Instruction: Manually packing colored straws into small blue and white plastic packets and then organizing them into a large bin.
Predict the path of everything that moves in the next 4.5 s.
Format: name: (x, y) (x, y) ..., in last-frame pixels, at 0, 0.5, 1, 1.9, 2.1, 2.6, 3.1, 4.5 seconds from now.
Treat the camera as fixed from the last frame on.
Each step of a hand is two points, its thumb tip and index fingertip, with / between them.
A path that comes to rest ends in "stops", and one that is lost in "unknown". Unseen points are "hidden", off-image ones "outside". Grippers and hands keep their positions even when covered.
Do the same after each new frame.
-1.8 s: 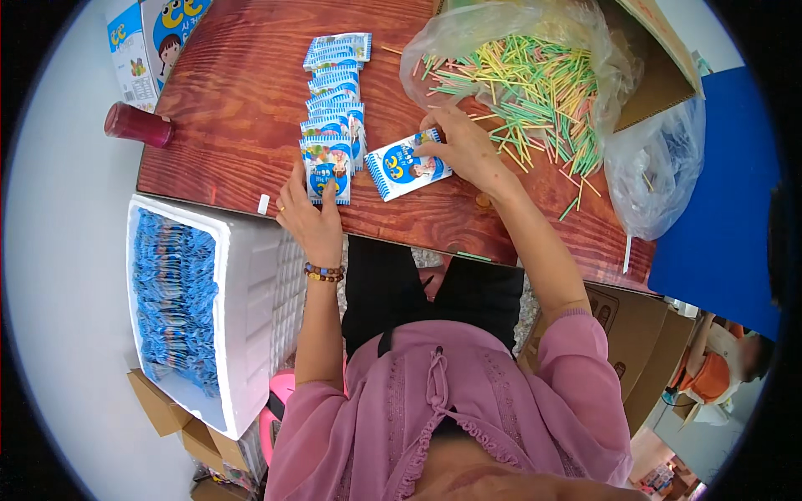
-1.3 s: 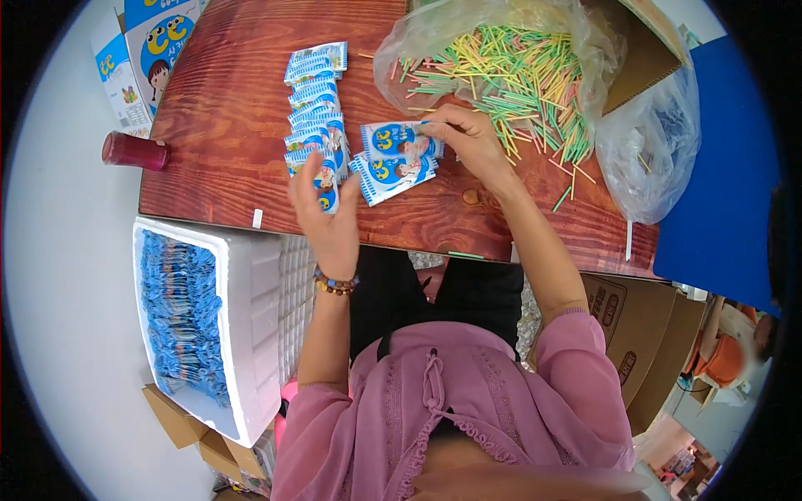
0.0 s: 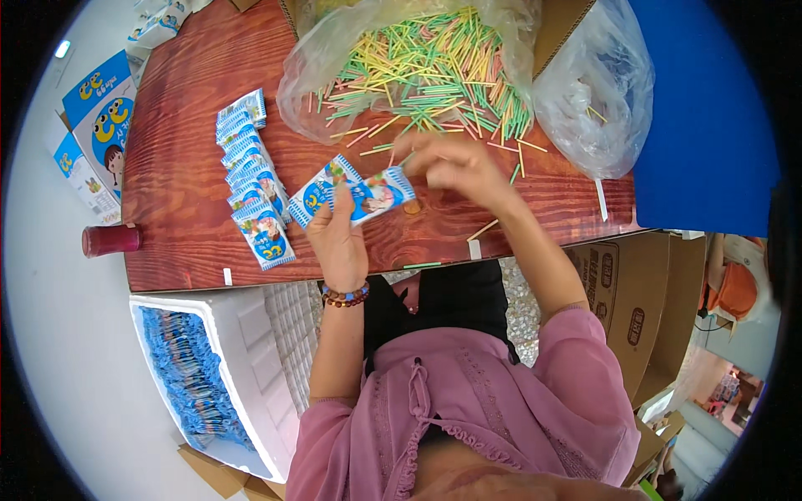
blue and white plastic packet: (375, 195) (369, 200) (376, 201) (380, 202) (376, 202) (382, 201) (395, 169) (353, 160)
bunch of colored straws: hidden hidden (444, 100) (465, 92) (460, 98) (465, 94) (491, 91) (374, 145)
left hand: (341, 193)/(345, 180) (336, 197)/(338, 187) (341, 198)/(344, 187) (349, 200)/(351, 188) (348, 200)/(349, 189) (350, 199)/(351, 189) (364, 165)/(373, 161) (320, 177)/(344, 145)
right hand: (427, 192)/(412, 175) (433, 138)/(433, 89) (439, 128)/(432, 111) (456, 97)/(455, 87) (451, 105)/(450, 90) (455, 97)/(454, 91) (502, 72)/(485, 53) (361, 185)/(357, 111)

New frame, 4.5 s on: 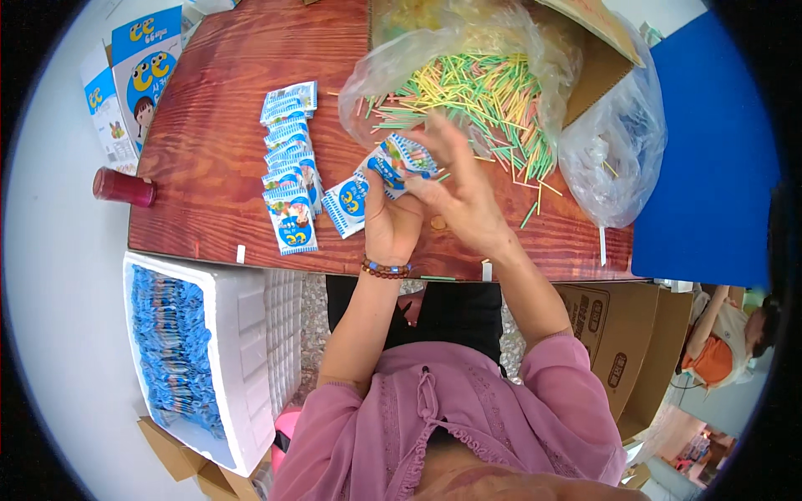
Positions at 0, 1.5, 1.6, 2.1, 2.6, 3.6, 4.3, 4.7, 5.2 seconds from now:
blue and white plastic packet: (399, 165) (294, 230) stops
blue and white plastic packet: (352, 202) (352, 202) (352, 202) (366, 180) (402, 194) (403, 203) (389, 207) stops
left hand: (364, 174)/(390, 150) (308, 240)/(276, 227) (307, 242)/(276, 229) (333, 217)/(305, 195) (380, 191)/(382, 182) (374, 200)/(380, 191) (361, 204)/(367, 198) stops
right hand: (410, 186)/(419, 121) (432, 146)/(432, 141) (394, 172)/(391, 161) (385, 167)/(385, 160) (420, 184)/(419, 187) (423, 116)/(424, 101) (402, 90)/(402, 70) (401, 99)/(397, 81) (404, 119)/(400, 100)

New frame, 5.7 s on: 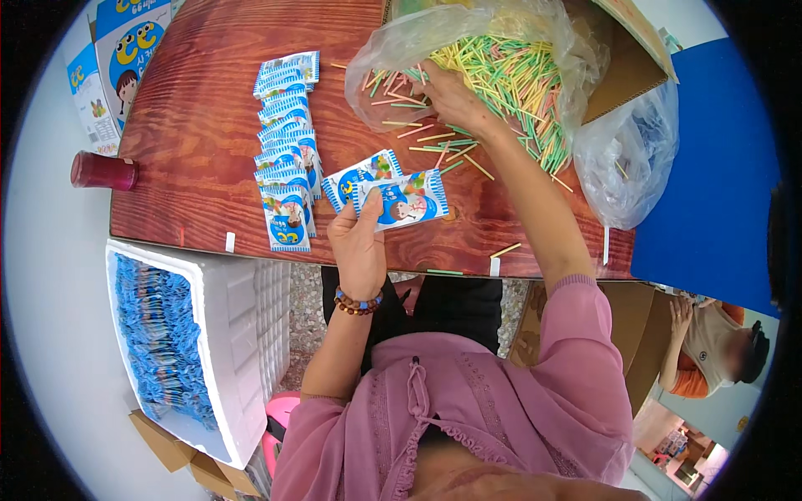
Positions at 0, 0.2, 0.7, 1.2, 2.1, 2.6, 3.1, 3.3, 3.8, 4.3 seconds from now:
blue and white plastic packet: (402, 200) (402, 202) (400, 204) (414, 203) (435, 173) (437, 171) (427, 165) (427, 164) (407, 165) (294, 213)
bunch of colored straws: (420, 75) (420, 73) (456, 71) (495, 98) (523, 149) (506, 161) (450, 153) hidden hidden hidden
right hand: (417, 83)/(411, 63) (417, 82)/(413, 61) (442, 74)/(440, 65) (484, 98)/(484, 92) (539, 138)/(531, 127) (501, 157)/(491, 141) (478, 150)/(447, 129) (476, 151)/(441, 126) (418, 168)/(410, 162) (300, 209)/(306, 194)

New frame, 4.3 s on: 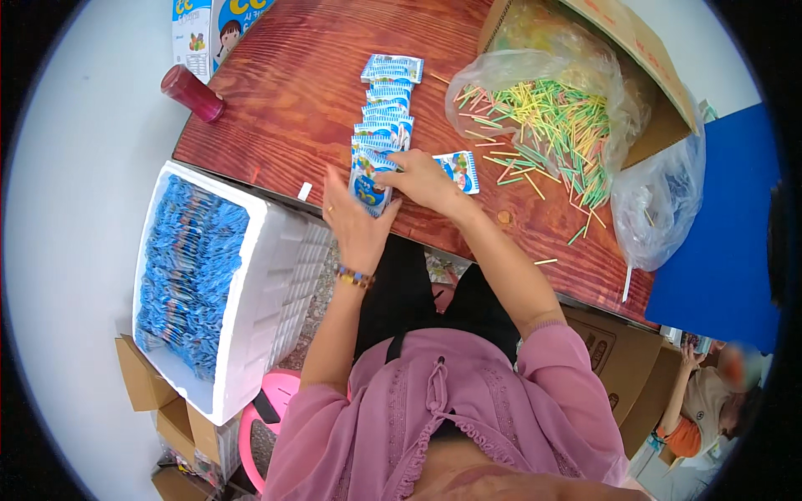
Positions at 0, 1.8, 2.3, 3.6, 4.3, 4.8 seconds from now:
batch of filled blue and white packets: (382, 135) (384, 121) (372, 150) (353, 163) (315, 173) (164, 346)
left hand: (392, 199)/(332, 167) (406, 148)/(345, 127) (396, 175)/(340, 147) (386, 179)/(313, 159) (332, 209)/(304, 195) (182, 367)/(162, 368)
right hand: (379, 180)/(384, 171) (377, 69)/(388, 73) (375, 108)/(382, 113) (355, 181)/(359, 131) (315, 183)/(316, 141) (168, 348)/(157, 313)

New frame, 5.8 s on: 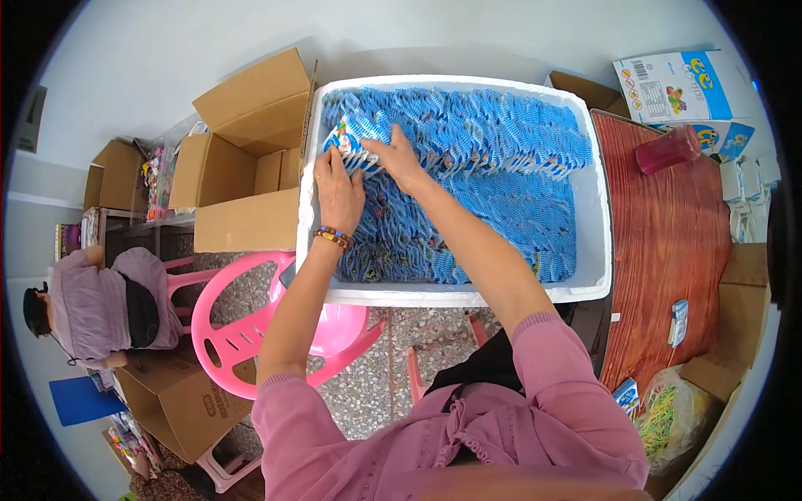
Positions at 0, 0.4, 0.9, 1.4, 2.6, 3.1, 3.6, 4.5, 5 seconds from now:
left hand: (355, 172)/(334, 147) (359, 174)/(329, 149) (364, 176)/(328, 154) (357, 176)/(322, 158) (360, 180)/(334, 161) (354, 171)/(333, 156) (541, 212)/(547, 197) (622, 379)/(626, 372) (639, 383)/(640, 379)
right hand: (363, 140)/(392, 126) (351, 144)/(372, 130) (344, 147)/(362, 136) (354, 162)/(375, 135) (361, 155)/(377, 158) (508, 216)/(503, 218) (634, 409)/(632, 408) (629, 389)/(631, 389) (633, 405)/(632, 404)

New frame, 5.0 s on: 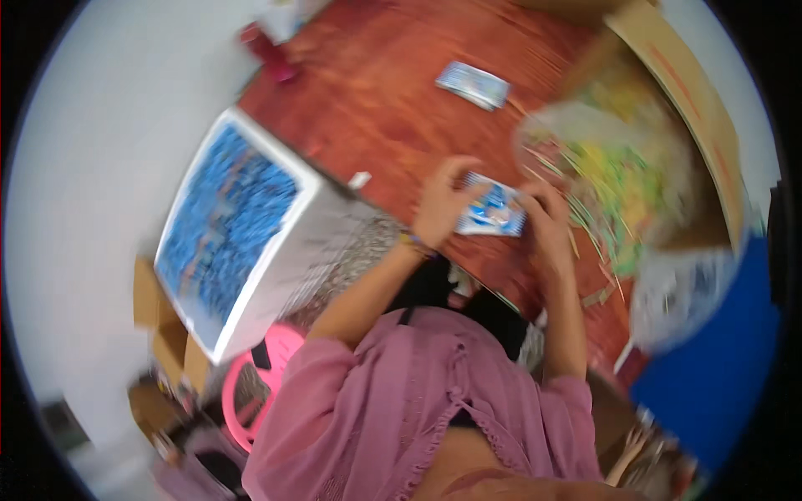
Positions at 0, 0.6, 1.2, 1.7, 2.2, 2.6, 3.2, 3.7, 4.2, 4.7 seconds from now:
blue and white plastic packet: (491, 204) (514, 209) (522, 209) (531, 219) (509, 214) (507, 212) (506, 215) (506, 218) (511, 214) (514, 209)
bunch of colored straws: hidden hidden hidden hidden hidden hidden (634, 195) (637, 192) (602, 198) (616, 199)
left hand: (480, 181)/(478, 177) (509, 197)/(513, 195) (503, 185)/(512, 194) (517, 194)/(524, 203) (495, 190)/(503, 198) (496, 191)/(507, 197) unknown
right hand: (522, 200)/(520, 201) (535, 214)/(532, 217) (527, 246)/(537, 217) (532, 244)/(531, 221) (629, 208)/(630, 198) (628, 215)/(625, 205) (631, 204)/(629, 195) (630, 198)/(633, 191) (592, 200)/(591, 194) (607, 195)/(604, 185)

